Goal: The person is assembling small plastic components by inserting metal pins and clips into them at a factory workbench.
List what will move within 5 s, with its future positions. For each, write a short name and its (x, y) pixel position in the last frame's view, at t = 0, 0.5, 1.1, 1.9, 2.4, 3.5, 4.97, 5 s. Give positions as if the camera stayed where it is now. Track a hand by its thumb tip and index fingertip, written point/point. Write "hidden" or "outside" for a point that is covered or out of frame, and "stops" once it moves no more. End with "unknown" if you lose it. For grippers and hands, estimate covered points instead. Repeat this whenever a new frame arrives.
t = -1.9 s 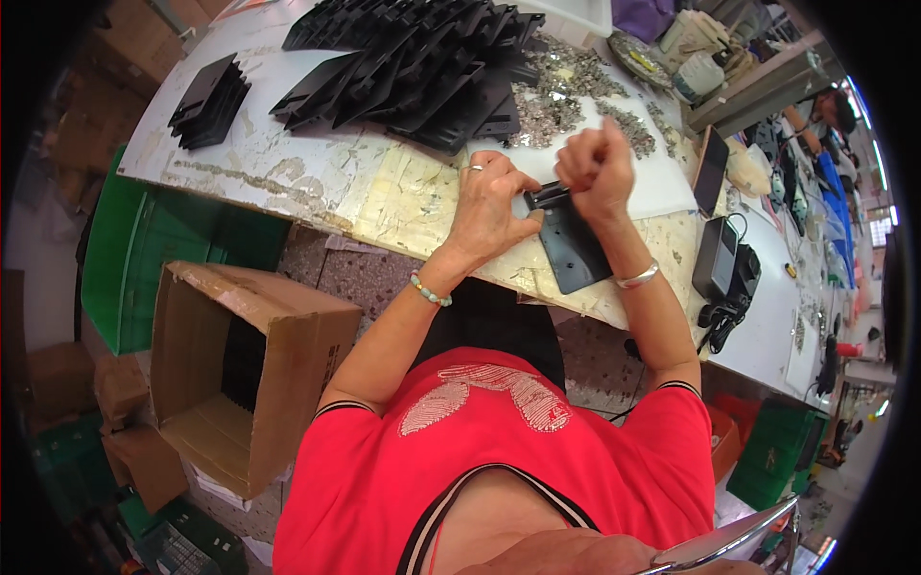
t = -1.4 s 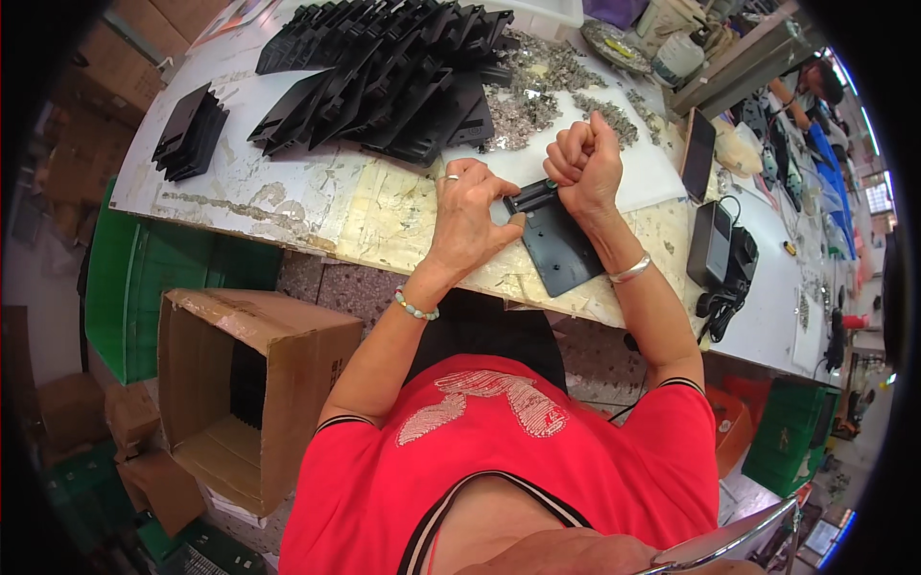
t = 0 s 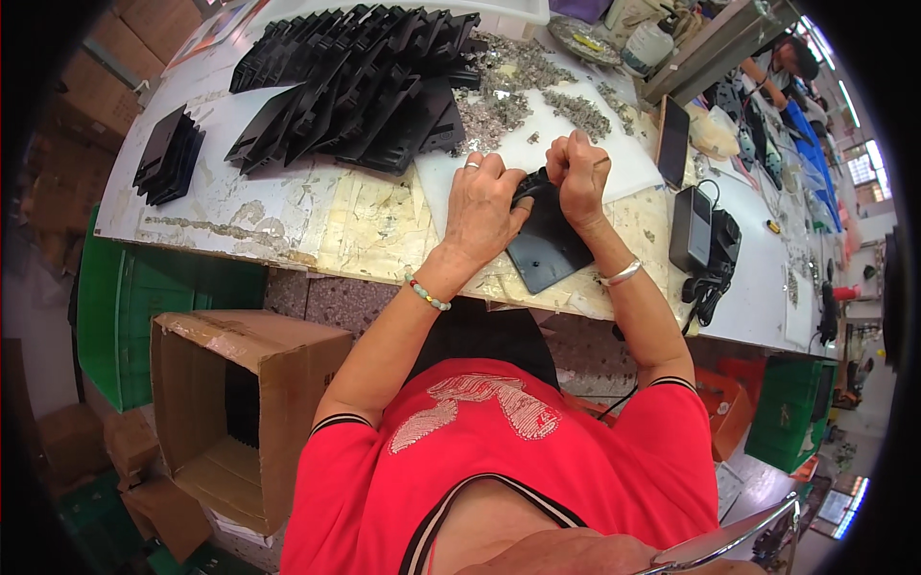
black plastic plate: (545, 236) (546, 235) (544, 236) (530, 181) (417, 168) (158, 151) stops
thin metal rod: (600, 161) (637, 149) (613, 139) (571, 144) (543, 148) (519, 162) (547, 137) (545, 139)
left hand: (525, 203)/(523, 179) (524, 202)/(520, 178) (521, 202)/(519, 179) (510, 183)/(455, 131) (388, 212)/(386, 189) (140, 171)/(137, 175) (466, 165)/(469, 156) (466, 166)/(468, 156)
right hand: (578, 131)/(564, 176) (605, 118)/(592, 162) (589, 118)/(575, 160) (552, 156)/(560, 160) (509, 164)/(499, 176) (492, 191)/(490, 211) (526, 179)/(523, 181) (526, 180)/(524, 182)

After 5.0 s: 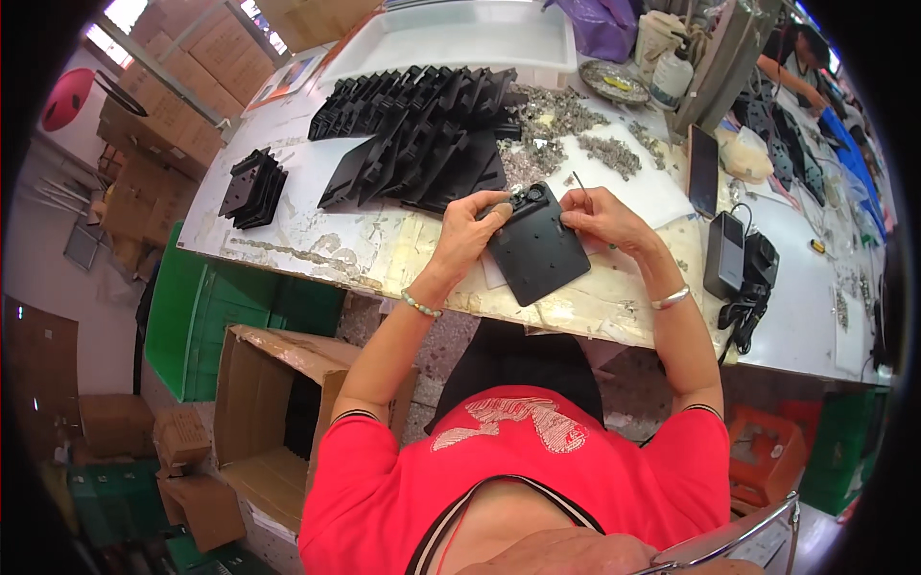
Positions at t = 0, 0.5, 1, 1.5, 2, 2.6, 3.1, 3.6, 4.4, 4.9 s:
black plastic plate: (535, 244) (559, 231) (543, 220) (554, 225) (552, 223) (549, 223) (547, 218) (547, 218) (547, 218) (569, 240)
thin metal rod: (578, 183) (574, 223) (566, 273) (541, 275) (541, 274) (542, 273) (568, 225) (572, 240) (585, 208) (591, 194)
left hand: (511, 210)/(514, 202) (508, 213)/(513, 205) (499, 212)/(505, 210) (497, 221)/(483, 221) (492, 223)/(475, 227) (478, 218)/(477, 214) (526, 247)/(508, 242) (530, 260)/(508, 249) (532, 258)/(514, 251) (536, 272)/(534, 248)
right hand: (564, 220)/(563, 223) (589, 203)/(588, 207) (573, 245)/(579, 243) (553, 272)/(555, 261) (551, 271)/(553, 261) (550, 269)/(555, 260) (534, 255)/(527, 233) (527, 273)/(524, 255) (548, 235)/(549, 234) (592, 212)/(601, 212)

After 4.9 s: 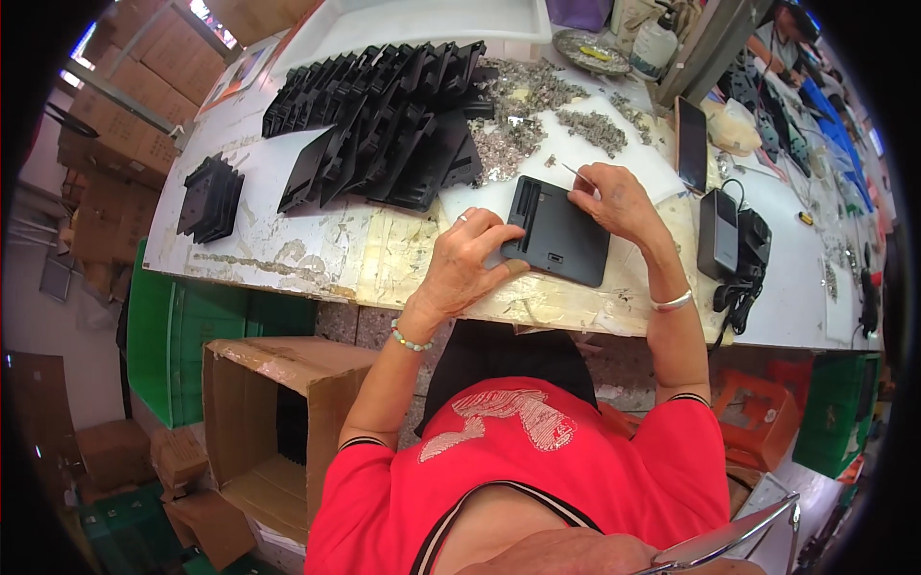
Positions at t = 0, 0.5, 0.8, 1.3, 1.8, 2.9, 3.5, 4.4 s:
thin metal rod: (574, 171) (579, 147) (562, 149) hidden hidden (566, 162) (551, 178) (558, 173)
small metal clip: hidden hidden hidden hidden hidden (513, 205) (515, 219) (507, 223)
left hand: (519, 262)/(516, 237) (504, 227)/(513, 217) (503, 211)/(511, 199) (495, 209)/(502, 189) (496, 214)/(506, 192) (512, 215)/(509, 211) (509, 228)/(507, 221) (514, 229)/(505, 218)
right hand: (576, 191)/(586, 191) (570, 168)/(573, 168) (561, 157)/(560, 146) (511, 174)/(515, 164) (517, 168)/(521, 163) (521, 204)/(515, 202) (525, 221)/(522, 226) (514, 217)/(518, 227)

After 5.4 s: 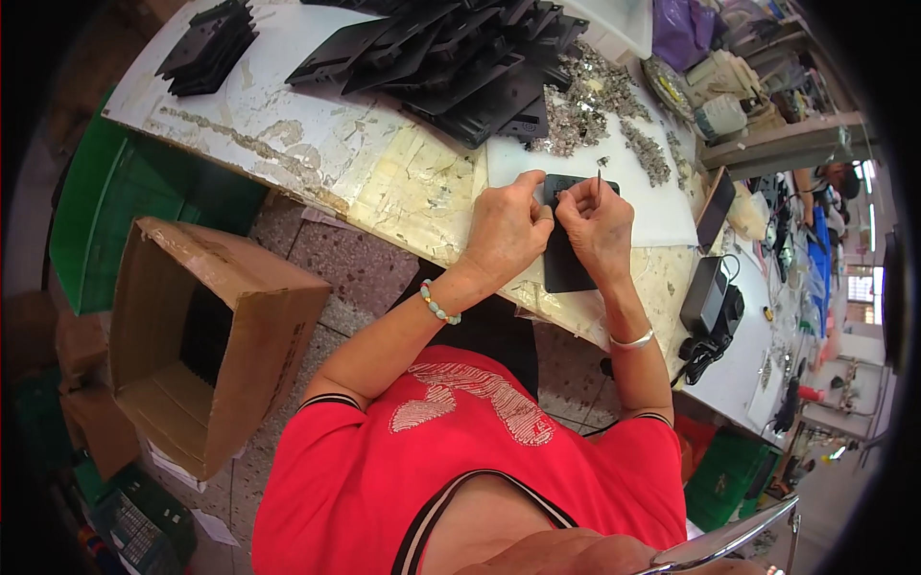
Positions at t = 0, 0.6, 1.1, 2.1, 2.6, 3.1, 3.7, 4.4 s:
black plastic plate: (576, 234) (577, 233) (576, 234) (575, 236) (579, 235) (566, 226) stops
thin metal rod: (599, 187) (601, 186) (604, 178) (603, 179) (612, 159) (573, 188) (564, 188) (556, 186)
left hand: (540, 209)/(540, 178) (543, 211)/(543, 179) (540, 206)/(542, 178) (536, 209)/(539, 179) (543, 206)/(544, 177) (535, 193)/(539, 162) stops
right hand: (561, 197)/(569, 202) (564, 195)/(574, 201) (562, 195)/(568, 204) (557, 195)/(566, 202) (601, 173)/(587, 190) (594, 211)/(583, 210) (582, 205)/(583, 205) (584, 208)/(579, 203)

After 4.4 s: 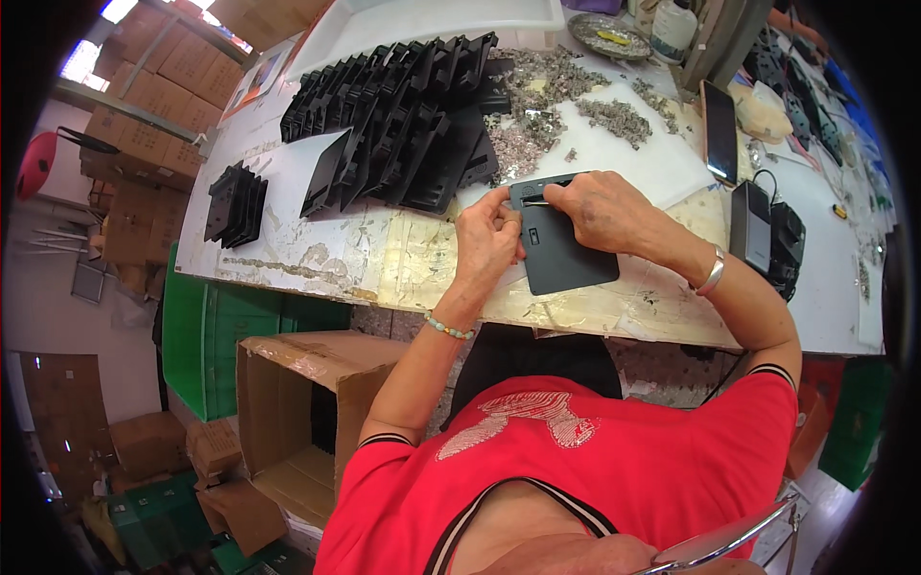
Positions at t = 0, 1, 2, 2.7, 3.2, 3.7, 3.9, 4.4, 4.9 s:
thin metal rod: (537, 203) hidden hidden (566, 112) (572, 110) (577, 107) (575, 104) (580, 113) (568, 121)
left hand: (521, 214)/(525, 196) (516, 214)/(523, 191) (512, 217)/(506, 182) stops

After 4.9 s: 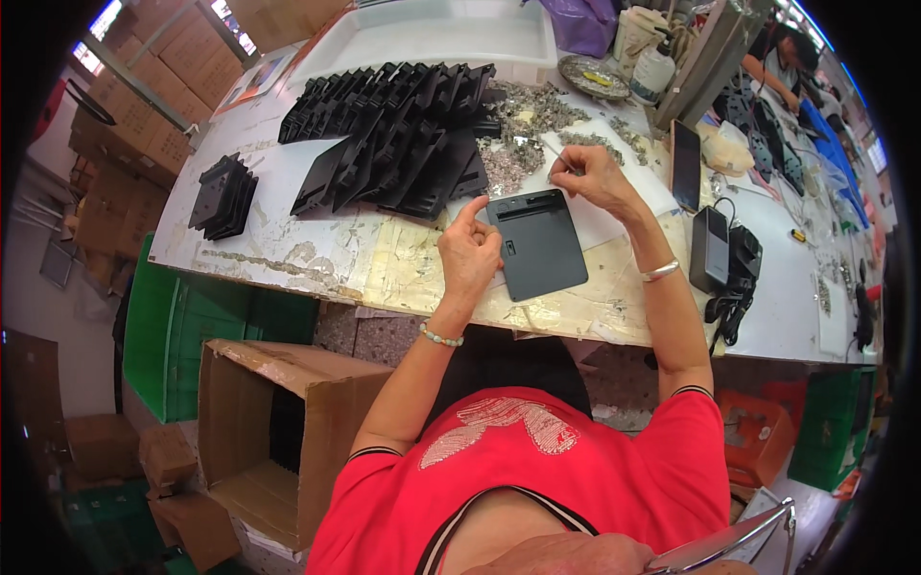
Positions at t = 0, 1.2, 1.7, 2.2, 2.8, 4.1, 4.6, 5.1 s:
thin metal rod: (553, 149) (547, 185) (532, 190) (520, 194) (513, 191) (529, 164) (541, 201) (541, 201)
small metal clip: (550, 177) (521, 219) (525, 224) hidden hidden hidden hidden hidden
left hand: (493, 236)/(489, 202) (519, 226)/(518, 221) (518, 231)/(518, 226) (506, 230)/(505, 207) (510, 230)/(508, 209) (502, 214)/(500, 195) (512, 209)/(516, 194) (512, 210)/(516, 196)
right hand: (556, 179)/(558, 179) (531, 218)/(529, 211) (540, 223)/(538, 217) (545, 205)/(547, 197) (539, 202)/(539, 198) (544, 181)/(542, 184) (569, 206)/(558, 203) (567, 202)/(566, 199)

